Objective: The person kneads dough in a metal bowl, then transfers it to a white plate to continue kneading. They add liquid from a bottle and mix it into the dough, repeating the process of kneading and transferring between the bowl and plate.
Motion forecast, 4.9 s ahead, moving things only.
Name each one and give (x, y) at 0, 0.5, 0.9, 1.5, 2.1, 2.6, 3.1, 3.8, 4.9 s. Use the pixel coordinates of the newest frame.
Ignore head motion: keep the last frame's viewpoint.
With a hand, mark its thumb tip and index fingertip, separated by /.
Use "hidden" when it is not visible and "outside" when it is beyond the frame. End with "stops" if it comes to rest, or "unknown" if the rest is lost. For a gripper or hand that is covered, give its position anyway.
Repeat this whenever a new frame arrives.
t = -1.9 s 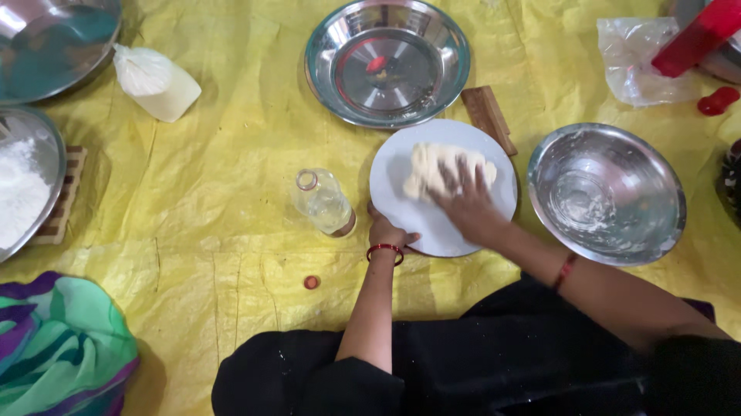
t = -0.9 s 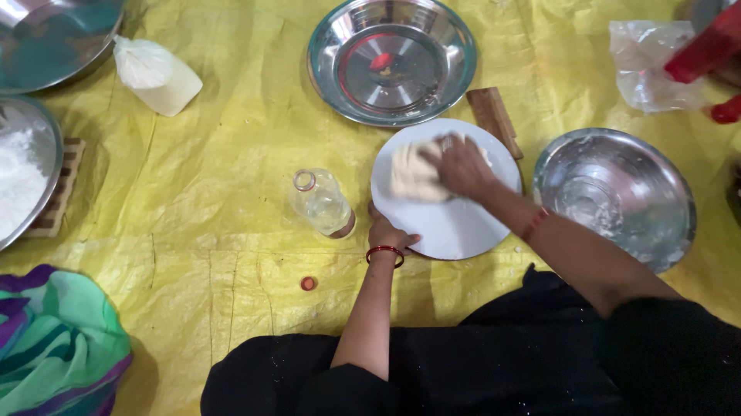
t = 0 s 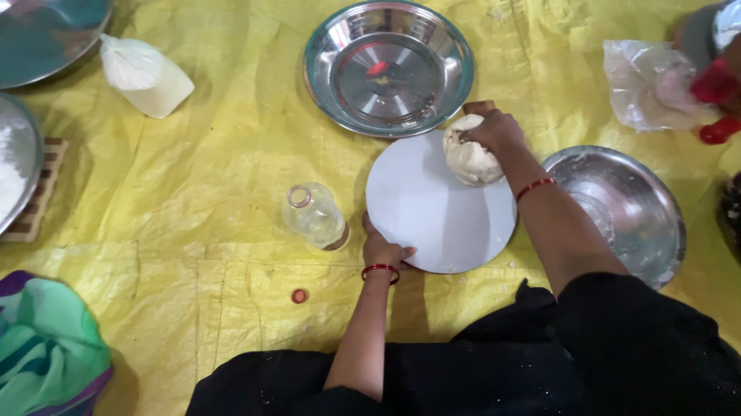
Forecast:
lump of pale dough: (472, 150) (461, 207) (435, 151) (462, 180) (438, 177) (442, 179) (445, 187) (431, 196) (445, 146)
right hand: (456, 140)/(472, 123) (464, 258)/(463, 201) (418, 139)/(439, 114) (451, 181)/(474, 149) (420, 205)/(441, 147) (440, 218)/(450, 163) (472, 156)/(457, 134) (470, 199)/(467, 185) (453, 155)/(439, 126)

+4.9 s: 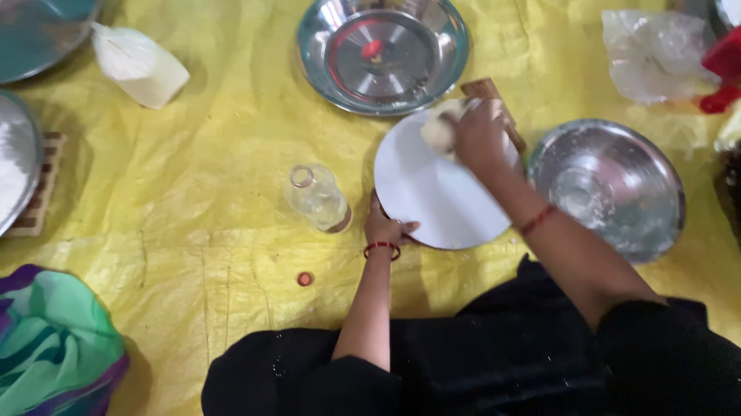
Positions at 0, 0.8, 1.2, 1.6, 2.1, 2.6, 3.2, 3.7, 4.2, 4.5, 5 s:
lump of pale dough: (450, 127) (450, 143) (457, 163) (450, 181) (454, 160) (463, 178) (455, 162) (438, 185) (454, 200) (436, 178) (451, 199)
left hand: (419, 229)/(384, 192) (418, 231)/(378, 192) (421, 230)/(379, 193) (420, 230)/(380, 194) (421, 231)/(382, 193) (434, 172)/(459, 129) (466, 201)/(423, 166) (439, 185)/(418, 129) (433, 190)/(446, 164) (412, 151)/(417, 139) (422, 230)/(444, 170)
right hand: (458, 136)/(444, 107) (459, 124)/(453, 104) (476, 194)/(462, 139) (448, 205)/(454, 156) (450, 157)/(459, 119) (456, 211)/(469, 155) (473, 155)/(442, 124) (456, 168)/(451, 148) (467, 206)/(472, 139) (446, 160)/(440, 136) (469, 232)/(461, 162)

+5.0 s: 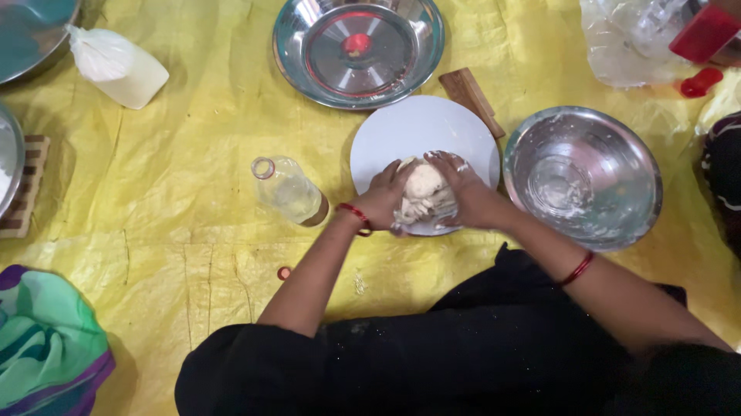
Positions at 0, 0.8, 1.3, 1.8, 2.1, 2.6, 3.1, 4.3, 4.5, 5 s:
lump of pale dough: (424, 192) (425, 179) (420, 151) (424, 191) (416, 146) (424, 165) (416, 121) (435, 180) (432, 172) (421, 162)
left hand: (398, 224)/(416, 163) (407, 217)/(419, 160) (401, 147)/(403, 122) (403, 195)/(416, 161) (403, 128)/(381, 108) (415, 209)/(403, 138) (383, 96)/(384, 101) (416, 159)/(401, 136) (413, 158)/(402, 137) (398, 140)/(386, 136)
right hand: (442, 224)/(431, 154) (438, 222)/(437, 158) (420, 145)/(425, 113) (439, 200)/(431, 166) (417, 129)/(414, 107) (445, 191)/(440, 140) (416, 104)/(433, 96) (432, 154)/(425, 159) (449, 131)/(438, 137) (426, 145)/(453, 136)

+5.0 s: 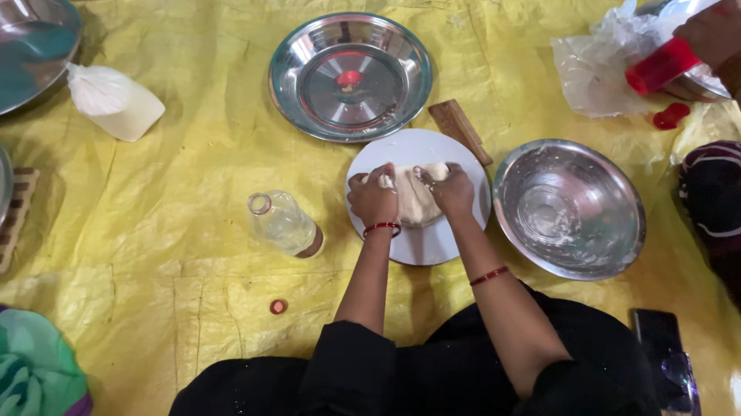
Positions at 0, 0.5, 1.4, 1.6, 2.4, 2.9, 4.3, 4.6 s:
lump of pale dough: (413, 193) (415, 224) (416, 161) (415, 193) (408, 166) (431, 211) (425, 193) (428, 191)
left hand: (391, 173)/(380, 168) (381, 184)/(385, 176) (389, 154)/(390, 139) (399, 207)/(393, 185) (388, 149)/(388, 149) (412, 237)/(422, 172) (405, 172)/(397, 157) (392, 160)/(380, 162)
right hand: (418, 177)/(443, 168) (403, 276)/(402, 243) (412, 157)/(424, 133) (434, 233)/(421, 197) (420, 147)/(418, 140) (425, 226)/(434, 179) (429, 173)/(423, 168) (456, 158)/(460, 159)

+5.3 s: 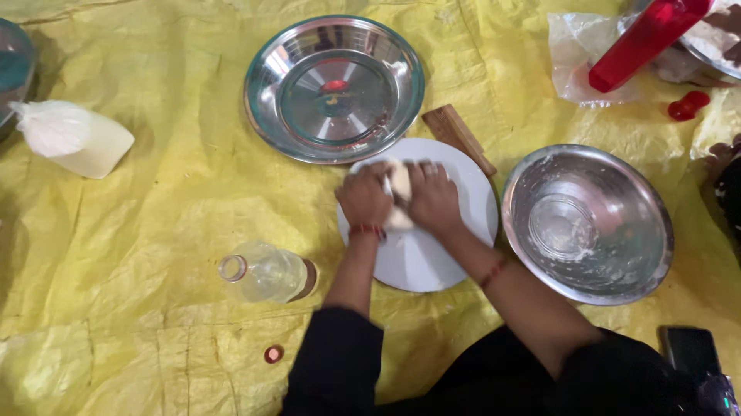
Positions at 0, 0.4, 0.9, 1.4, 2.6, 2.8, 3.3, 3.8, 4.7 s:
lump of pale dough: (397, 195) (400, 213) (424, 307) (433, 346) stops
left hand: (383, 174)/(380, 169) (385, 187)/(380, 174) (382, 254)/(366, 241) (396, 232)/(373, 211) (420, 224)/(401, 206) (444, 223)/(420, 204) (419, 195)/(418, 202) (450, 186)/(455, 185) (460, 219)/(453, 208)
right hand: (396, 197)/(410, 165) (394, 210)/(407, 172) (414, 182)/(407, 173) (446, 246)/(438, 231) (436, 227)/(424, 219) (504, 210)/(477, 179) (507, 302)/(479, 220) (472, 207)/(445, 191) (479, 214)/(459, 215)

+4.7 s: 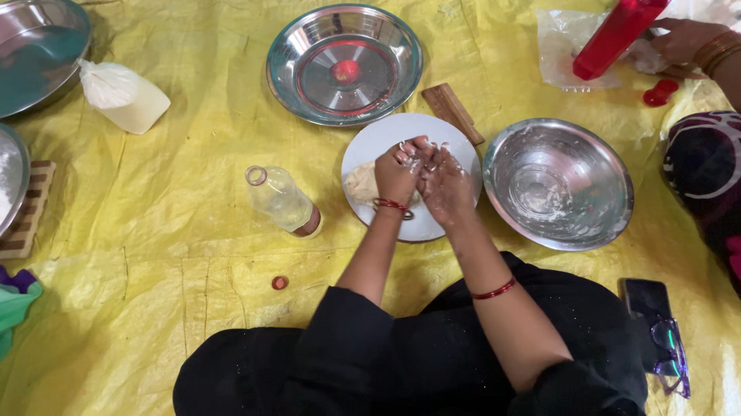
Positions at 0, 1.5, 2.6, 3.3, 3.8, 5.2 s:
lump of pale dough: (368, 184) (376, 171) (386, 189) (363, 137) (398, 191) (397, 157)
left hand: (431, 151)/(426, 144) (370, 168)/(373, 156) (349, 193)/(319, 158) (345, 201)/(321, 159) (350, 202)/(323, 164) (351, 208)/(329, 169)
right hand: (448, 150)/(431, 150) (383, 176)/(384, 145) (411, 219)/(398, 202) (372, 170)/(380, 119) (420, 226)/(408, 199) (407, 212)/(407, 182)

